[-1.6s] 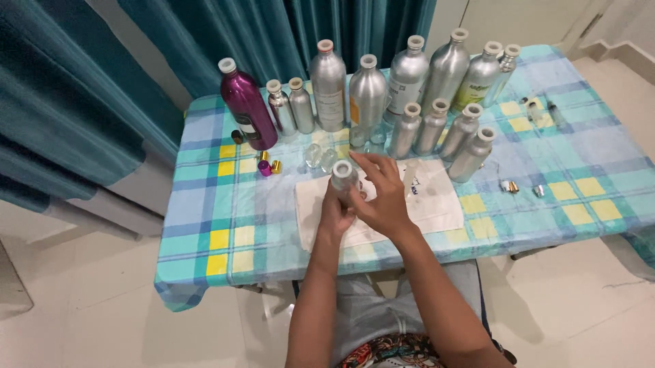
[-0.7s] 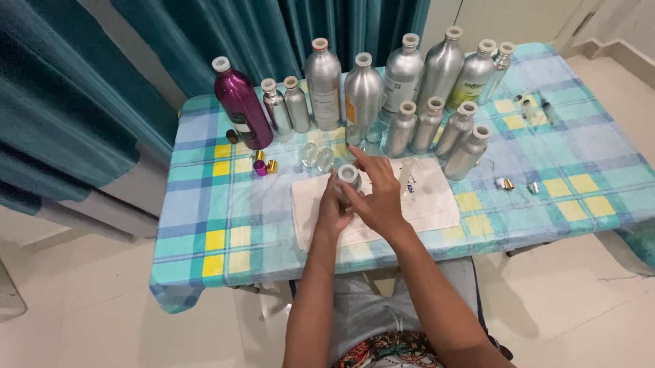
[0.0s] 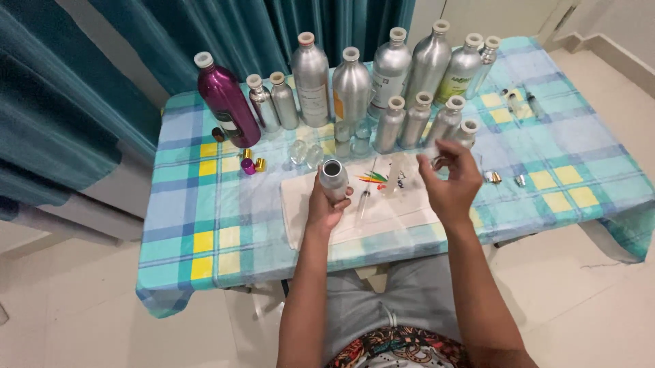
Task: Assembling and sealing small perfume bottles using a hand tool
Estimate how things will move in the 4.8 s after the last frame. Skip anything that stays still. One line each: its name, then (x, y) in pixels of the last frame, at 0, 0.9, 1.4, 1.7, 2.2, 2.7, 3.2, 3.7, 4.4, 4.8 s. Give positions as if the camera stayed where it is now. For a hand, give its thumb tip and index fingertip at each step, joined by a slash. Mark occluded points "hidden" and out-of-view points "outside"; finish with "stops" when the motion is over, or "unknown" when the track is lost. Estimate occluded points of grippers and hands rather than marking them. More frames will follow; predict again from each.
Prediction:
white plastic bottle stopper: (438, 164) (409, 178) stops
clear plastic syringe: (364, 200) (371, 193) (376, 187) (410, 105) (347, 133) (344, 133) (342, 132) (438, 84) (432, 68) (432, 70)
left hand: (318, 164)/(339, 175) (316, 173)/(332, 176) (319, 172)/(332, 176) (325, 169)/(334, 173) (324, 166)/(335, 174) (325, 166)/(338, 174) (326, 168)/(339, 174) (326, 171)/(334, 174) stops
right hand: (419, 155)/(438, 144) (361, 220)/(352, 216) (371, 180)/(356, 168) (420, 103)/(410, 59) (353, 122)/(335, 108) (348, 120)/(331, 101) (347, 118)/(330, 97) (475, 65)/(419, 62) (449, 39)/(414, 86) (437, 54)/(424, 65)

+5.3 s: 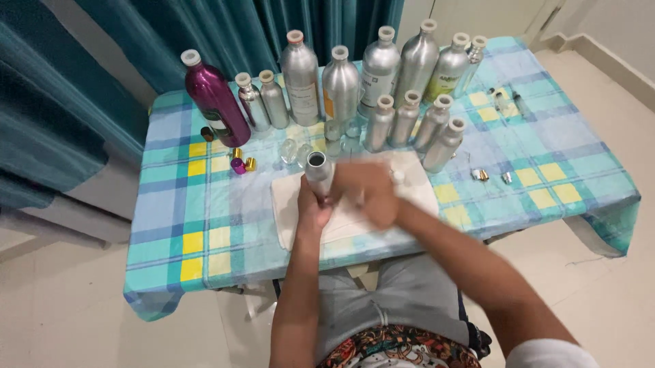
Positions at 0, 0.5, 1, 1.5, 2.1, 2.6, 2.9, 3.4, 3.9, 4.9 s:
white plastic bottle stopper: (398, 176) (398, 176) (398, 173) (429, 161) (326, 161) (321, 159) (322, 161) (324, 165) (325, 165) (333, 166)
clear plastic syringe: (386, 126) (362, 169) (344, 201) (344, 201) (344, 201) (344, 201) hidden hidden hidden hidden
right hand: (357, 175)/(348, 185) (333, 225)/(332, 220) (394, 185)/(405, 157) (418, 161)/(428, 161) (334, 165)/(323, 150) (323, 168)/(311, 145) (313, 174)/(318, 145) (324, 172)/(321, 151) (321, 176)/(326, 149) (321, 175)/(320, 160)

